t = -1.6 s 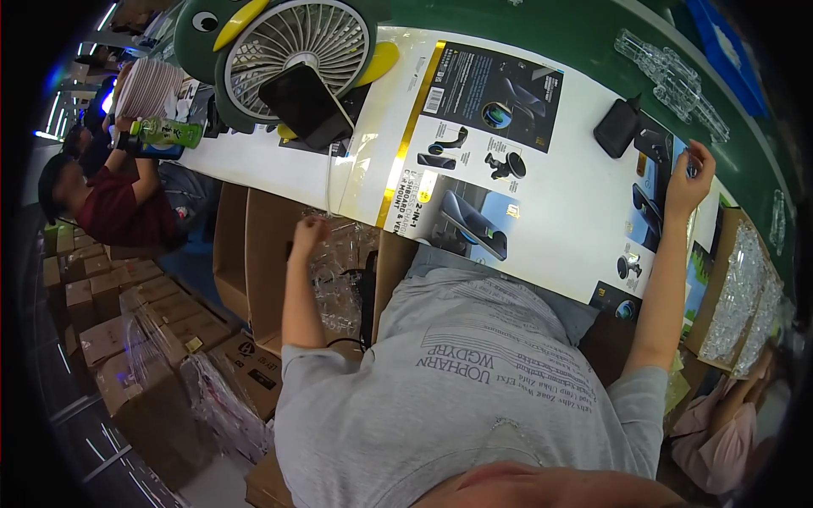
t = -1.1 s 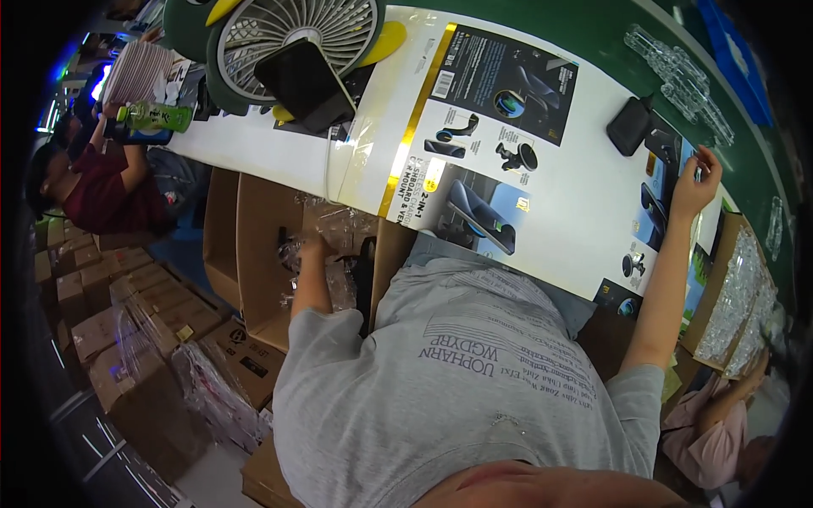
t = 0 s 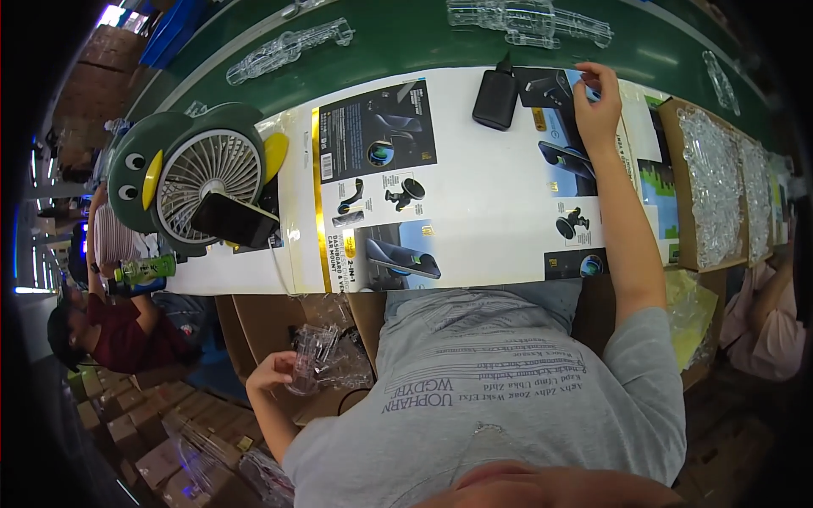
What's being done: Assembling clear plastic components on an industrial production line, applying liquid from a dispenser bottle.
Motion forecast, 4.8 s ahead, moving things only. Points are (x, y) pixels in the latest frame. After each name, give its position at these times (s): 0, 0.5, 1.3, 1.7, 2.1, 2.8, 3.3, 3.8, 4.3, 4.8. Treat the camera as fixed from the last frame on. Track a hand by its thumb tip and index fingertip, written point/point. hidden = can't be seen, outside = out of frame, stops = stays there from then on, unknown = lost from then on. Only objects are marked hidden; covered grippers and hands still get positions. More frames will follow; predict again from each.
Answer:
black dispenser bottle: (495, 98) (495, 98) (484, 85) (547, 78) (557, 90) (565, 95) (566, 117) (558, 113) stops
clear plastic legs piece with round rim: (318, 357) (332, 272) (368, 104) (366, 87) (404, 105) (402, 114) (412, 117) (415, 122) stops
left hand: (294, 381)/(307, 360) (320, 299)/(359, 273) (378, 149)/(368, 114) (375, 105)/(364, 69) (420, 129)/(409, 91) (435, 133)/(395, 79) (435, 130)/(407, 94) (436, 131)/(407, 95) unknown
right hand: (582, 81)/(580, 67) (583, 80)/(582, 66) (502, 95)/(482, 59) (560, 68)/(542, 62) (562, 72)/(545, 80) (558, 90)/(547, 93) (548, 120)/(557, 95) (542, 112)/(540, 104) (536, 117)/(537, 100) (537, 117)/(539, 99)

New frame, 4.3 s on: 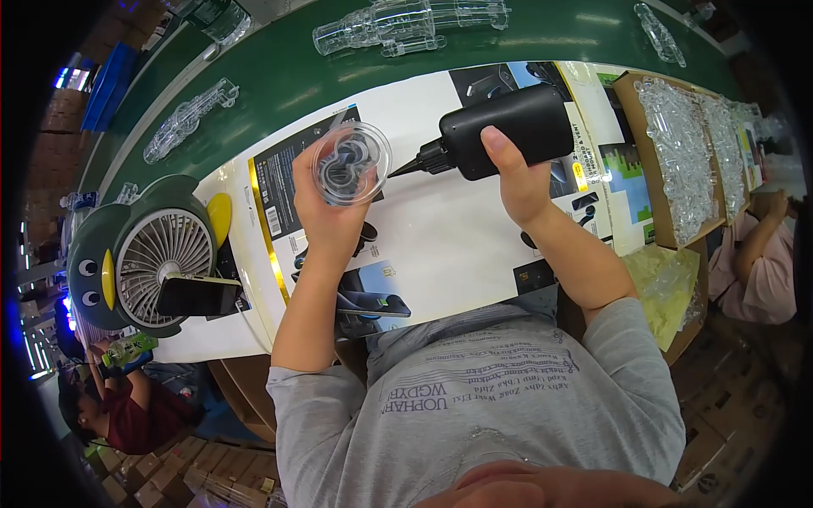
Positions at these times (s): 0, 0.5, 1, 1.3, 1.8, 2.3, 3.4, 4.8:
black dispenser bottle: (503, 132) (505, 132) (510, 145) (509, 151) (510, 147) (508, 147) (515, 138) (520, 127)
right hand: (481, 139)/(480, 116) (483, 138)/(482, 114) (481, 157)/(480, 128) (478, 165)/(477, 132) (485, 158)/(479, 132) (481, 156)/(475, 132) (492, 138)/(485, 122) (497, 130)/(496, 107)

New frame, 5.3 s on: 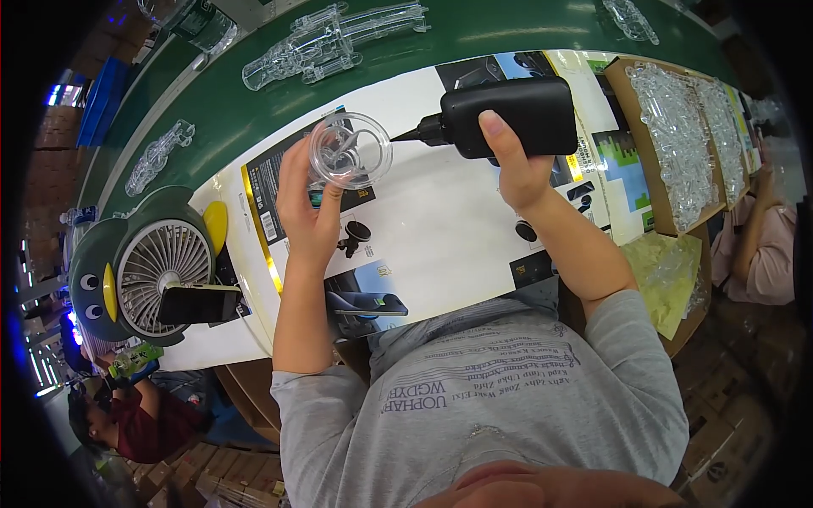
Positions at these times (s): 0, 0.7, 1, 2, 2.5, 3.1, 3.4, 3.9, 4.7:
black dispenser bottle: (506, 119) (505, 117) (507, 115) (504, 127) (502, 131) (497, 137) (494, 139) (492, 143) (484, 82)
clear plastic legs piece with round rim: (349, 152) (352, 156) (354, 167) (353, 219) (356, 236) (358, 251) (361, 257) (367, 263) (365, 250)
left hand: (350, 169)/(324, 129) (338, 170)/(321, 138) (336, 172)/(332, 138) (337, 209)/(359, 183) (345, 221)/(370, 203) (348, 225)/(379, 225) (353, 230)/(386, 234) (363, 239)/(390, 242) (362, 225)/(389, 223)
right hand: (479, 125)/(478, 101) (481, 122)/(478, 99) (482, 119)/(482, 95) (481, 138)/(473, 120) (476, 148)/(470, 121) (471, 158)/(462, 123) (468, 160)/(460, 126) (466, 166)/(454, 133) (458, 96)/(464, 77)

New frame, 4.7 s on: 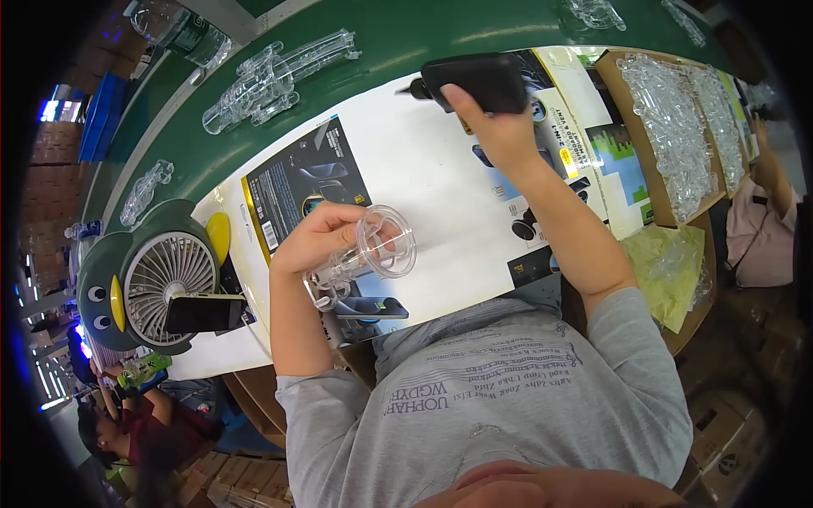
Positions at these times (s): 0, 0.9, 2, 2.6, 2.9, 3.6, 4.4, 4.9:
black dispenser bottle: (473, 84) (414, 106) stops
clear plastic legs piece with round rim: (363, 254) outside (412, 145) (379, 256) (384, 202) (392, 221) (401, 207) (412, 251)
clear plastic torso piece with arms: (593, 13) (593, 13) (349, 81) (291, 181) (268, 187) (278, 200) (278, 211) (286, 278)
left hand: (359, 230)/(386, 227) (315, 165)/(304, 141) (298, 154)/(309, 125) (234, 174)/(266, 142) (204, 188)/(229, 154) (204, 201)/(233, 153) (204, 227)/(219, 162) (201, 369)/(163, 268)
right hand: (447, 99)/(453, 79) (463, 17)/(461, 10) (406, 162)/(394, 121) (411, 234)/(374, 225) (397, 229)/(379, 206) (396, 240)/(392, 237) (409, 234)/(385, 178) (416, 271)/(384, 229)

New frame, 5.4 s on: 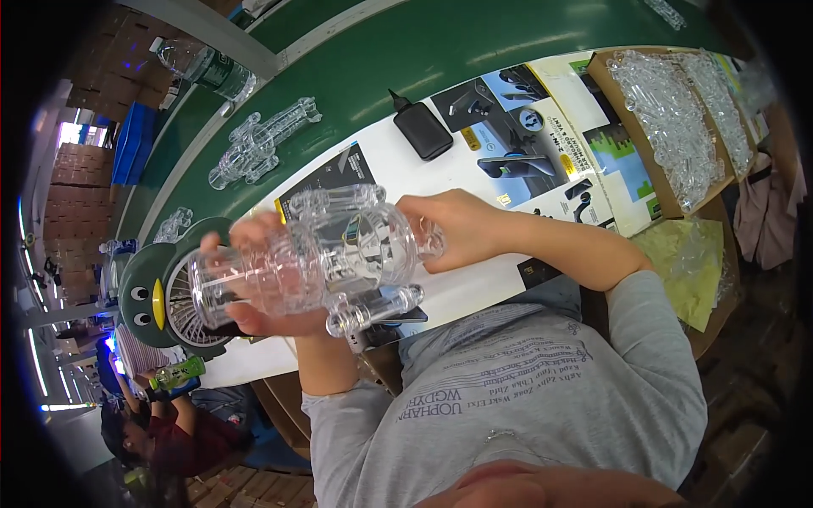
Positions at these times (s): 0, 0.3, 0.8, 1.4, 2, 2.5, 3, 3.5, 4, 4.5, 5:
black dispenser bottle: (422, 130) (422, 130) (422, 130) (422, 130) (422, 130) (422, 130) (421, 130) (423, 105) (458, 98) (477, 106) (479, 136)
clear plastic legs piece with round rim: (414, 240) (451, 117) (502, 28) (466, 27) stops
clear plastic torso piece with arms: (311, 263) (344, 84) (433, 38) (382, 63) stops
clear plastic legs piece with round rim: hidden hidden hidden hidden hidden (350, 401) (326, 398) (363, 285) (375, 249) (354, 192) (341, 191)
left hand: (232, 335)/(214, 241) (272, 205)/(272, 185) (313, 180)/(309, 168) (314, 196)/(320, 187) (350, 387)/(354, 386) (382, 401)/(365, 395) (329, 403)/(310, 357) (338, 296)/(325, 262) (369, 270)/(377, 233) (384, 201)/(362, 174) (372, 203)/(326, 165)
right hand: (428, 263)/(399, 222) (437, 146)/(437, 98) (515, 45)/(493, 19) (490, 39)/(467, 15) (487, 89)/(478, 72) (481, 98)/(470, 84) (453, 108)/(409, 108) (420, 122)/(415, 79) (460, 82)/(456, 98) (473, 95)/(471, 94) (463, 140)/(472, 109)

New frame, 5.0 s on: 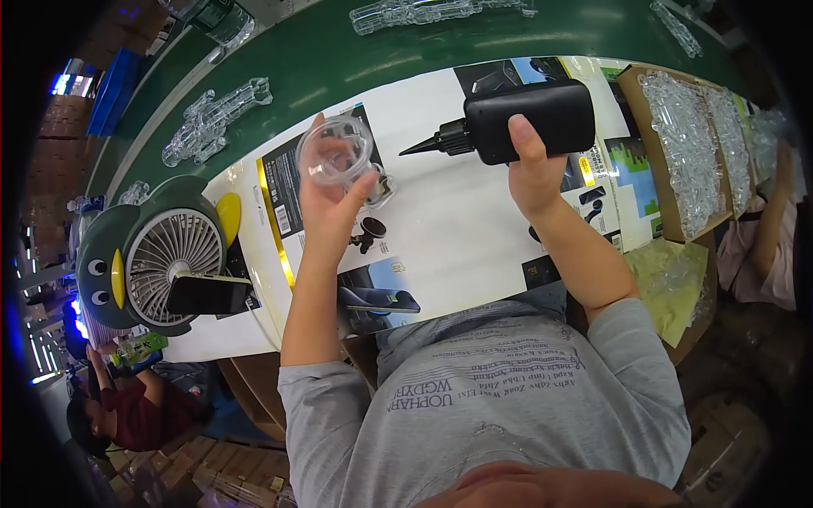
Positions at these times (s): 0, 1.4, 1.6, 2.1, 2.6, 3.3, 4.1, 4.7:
black dispenser bottle: (525, 123) (508, 130) (507, 131) (504, 130) (507, 130) (512, 130) (521, 124) (528, 120)
clear plastic legs piece with round rim: (340, 157) (358, 169) (361, 170) (360, 172) (363, 175) (367, 177) (367, 174) (366, 164)
left hand: (377, 175)/(326, 125) (380, 174)/(349, 133) (380, 176)/(353, 134) (380, 177)/(355, 137) (382, 178)/(356, 138) (382, 181)/(361, 141) (389, 190)/(346, 148) (378, 183)/(335, 147)
right hand: (503, 124)/(515, 92) (481, 133)/(486, 122) (481, 137)/(485, 119) (477, 138)/(481, 116) (481, 136)/(484, 116) (486, 135)/(490, 118) (494, 128)/(497, 105) (499, 124)/(504, 103)

